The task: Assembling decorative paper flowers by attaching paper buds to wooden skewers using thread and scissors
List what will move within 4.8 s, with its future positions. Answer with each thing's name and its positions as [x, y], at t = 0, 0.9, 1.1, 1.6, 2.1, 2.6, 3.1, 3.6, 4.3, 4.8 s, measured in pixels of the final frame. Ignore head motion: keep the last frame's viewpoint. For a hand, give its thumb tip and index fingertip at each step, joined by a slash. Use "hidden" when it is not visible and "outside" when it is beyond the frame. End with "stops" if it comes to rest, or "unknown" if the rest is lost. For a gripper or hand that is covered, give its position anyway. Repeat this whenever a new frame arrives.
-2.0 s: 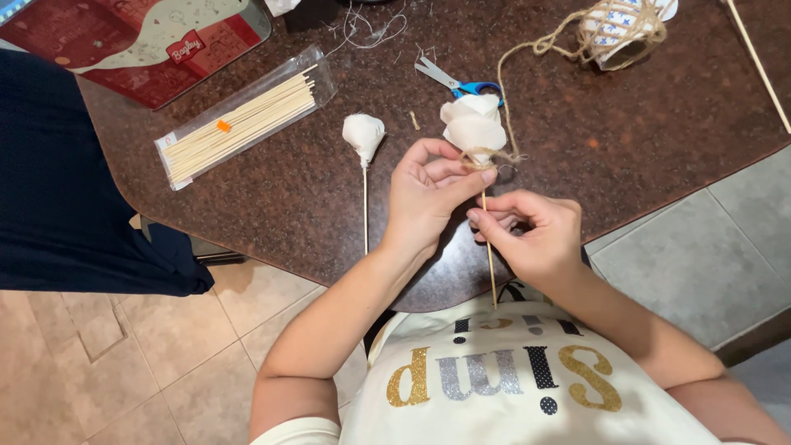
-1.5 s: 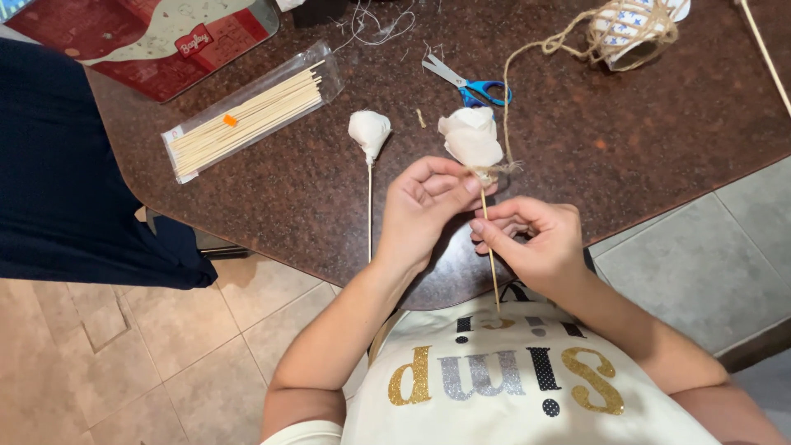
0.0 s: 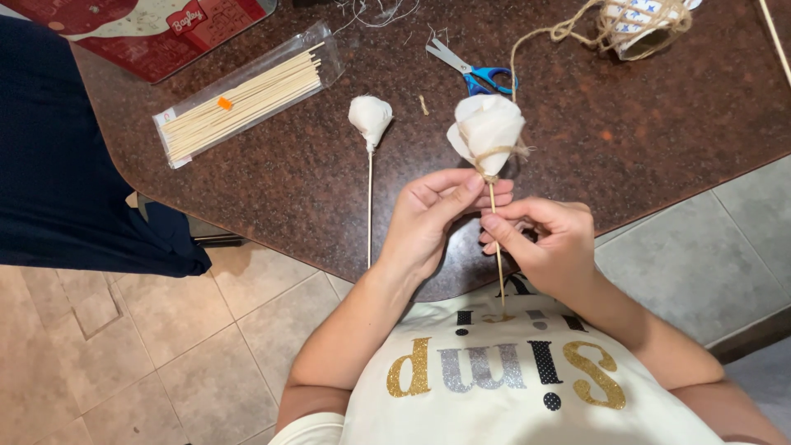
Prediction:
white paper flower on a skewer: [489, 155] [490, 161] [491, 162] [486, 161] [488, 161] [486, 161] [482, 165] [477, 169] [479, 172] [472, 168]
jute twine strand: [514, 93] [508, 92] [508, 93] [508, 94] [510, 94] [517, 99] [506, 101] [510, 105] [511, 112] [501, 104]
left hand: [485, 181]/[493, 174] [492, 201]/[486, 180] [492, 203]/[486, 181] [488, 199]/[482, 181] [491, 198]/[485, 179] [466, 189]/[476, 180] [478, 202]/[475, 186] [477, 200]/[469, 193] [447, 200]/[456, 197] [445, 196]/[447, 192]
right hand: [483, 217]/[487, 219] [495, 174]/[500, 176] [500, 170]/[504, 178] [507, 190]/[505, 184] [499, 182]/[505, 177] [493, 186]/[499, 190] [494, 191]/[500, 192] [499, 191]/[502, 197] [505, 193]/[506, 205] [494, 200]/[488, 183]

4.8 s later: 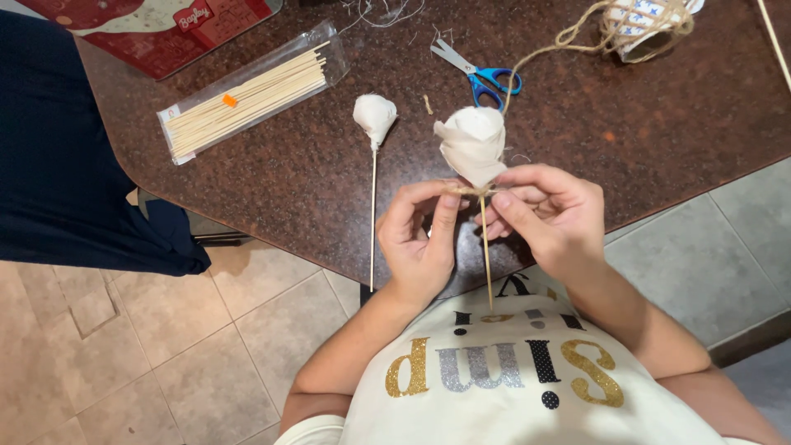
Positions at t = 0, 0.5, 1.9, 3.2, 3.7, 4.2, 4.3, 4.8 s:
white paper flower on a skewer: [477, 164] [482, 173] [506, 153] [477, 190] [479, 214] [479, 222] [473, 223] [465, 239]
jute twine strand: [507, 101] [513, 119] [530, 82] [498, 102] [494, 118] [500, 119] [499, 120] [501, 131]
left hand: [451, 191]/[453, 187] [448, 190]/[449, 184] [494, 192]/[488, 179] [462, 151]/[470, 151] [464, 193]/[466, 189] [464, 210]/[458, 174] [464, 207]/[457, 174] [467, 222]/[473, 195]
right hand: [499, 197]/[492, 180] [506, 194]/[508, 204] [517, 188]/[521, 179] [472, 169]/[467, 158] [471, 192]/[468, 187] [470, 198]/[471, 193] [471, 200]/[470, 196] [483, 222]/[469, 217]

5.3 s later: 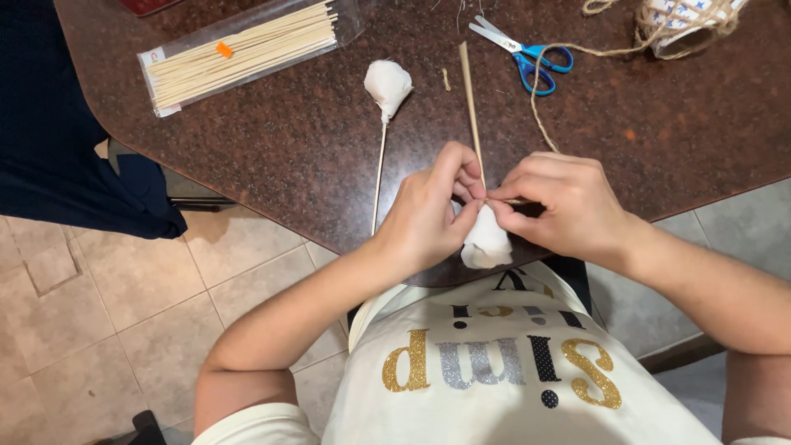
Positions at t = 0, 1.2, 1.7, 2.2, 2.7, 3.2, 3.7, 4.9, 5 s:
white paper flower on a skewer: [486, 225] [497, 226] [496, 209] [503, 229] [504, 260] [503, 220] [465, 224] [495, 244] [494, 245]
blue-handled scissors: [522, 51] [522, 51] [522, 51] [522, 51] [522, 51] [522, 51] [522, 51] [513, 240] [510, 240]
jute twine strand: [536, 117] [537, 118] [542, 119] [545, 119] [550, 138] [538, 128] [584, 132] [516, 126] [512, 130]
left hand: [478, 208]/[478, 177] [496, 203]/[502, 202] [480, 203]/[484, 198] [494, 210]/[485, 213] [481, 239]/[490, 239] [493, 214]/[493, 193] [455, 203]/[457, 193] [473, 195]/[476, 199] [475, 197]/[476, 202]
right hand: [487, 199]/[496, 201] [500, 200]/[510, 205] [514, 193]/[514, 196] [505, 195]/[508, 200] [525, 229]/[522, 231] [508, 196]/[508, 193] [598, 91]/[604, 87] [507, 287]/[531, 262] [510, 287]/[529, 258]

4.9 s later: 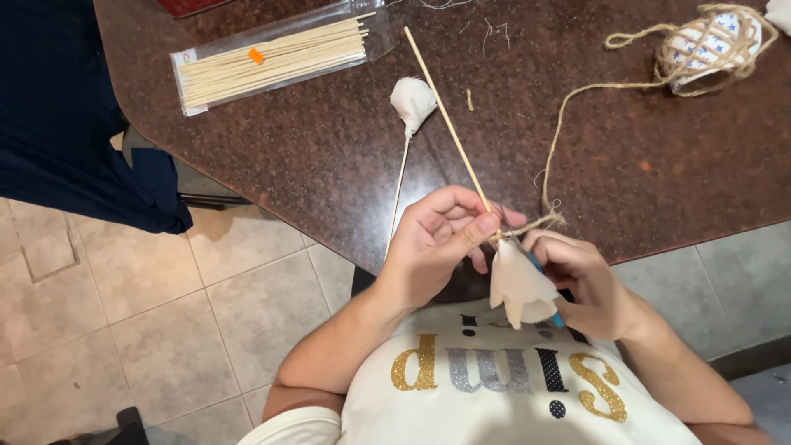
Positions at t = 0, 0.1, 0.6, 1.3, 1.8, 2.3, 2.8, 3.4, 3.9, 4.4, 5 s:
white paper flower on a skewer: [514, 265] [513, 266] [514, 266] [518, 268] [512, 266] [515, 266] [512, 265] [473, 187] [492, 217] [501, 227] [464, 119]
blue-handled scissors: [534, 262] [530, 262] [525, 257] [526, 261] [523, 255] [525, 253] [524, 254] [552, 217] [542, 207] stops
jute twine strand: [550, 155] [546, 158] [547, 155] [540, 157] [585, 156] stops
left hand: [496, 216]/[497, 219] [498, 217]/[497, 222] [499, 220]/[497, 225] [502, 222]/[499, 210] [491, 217]/[494, 207] [500, 222]/[502, 209] [502, 221]/[505, 211] [449, 147]/[442, 153] [489, 179]/[483, 172] [490, 195]/[491, 197] [482, 146]/[488, 134]
right hand: [521, 307]/[544, 284] [524, 307]/[541, 279] [531, 305]/[543, 289] [539, 319]/[536, 304] [517, 300]/[512, 288] [524, 297]/[504, 275] [520, 294]/[488, 262] [570, 232]/[589, 229] [496, 199]/[497, 191] [500, 194]/[511, 199] [523, 150]/[525, 155]

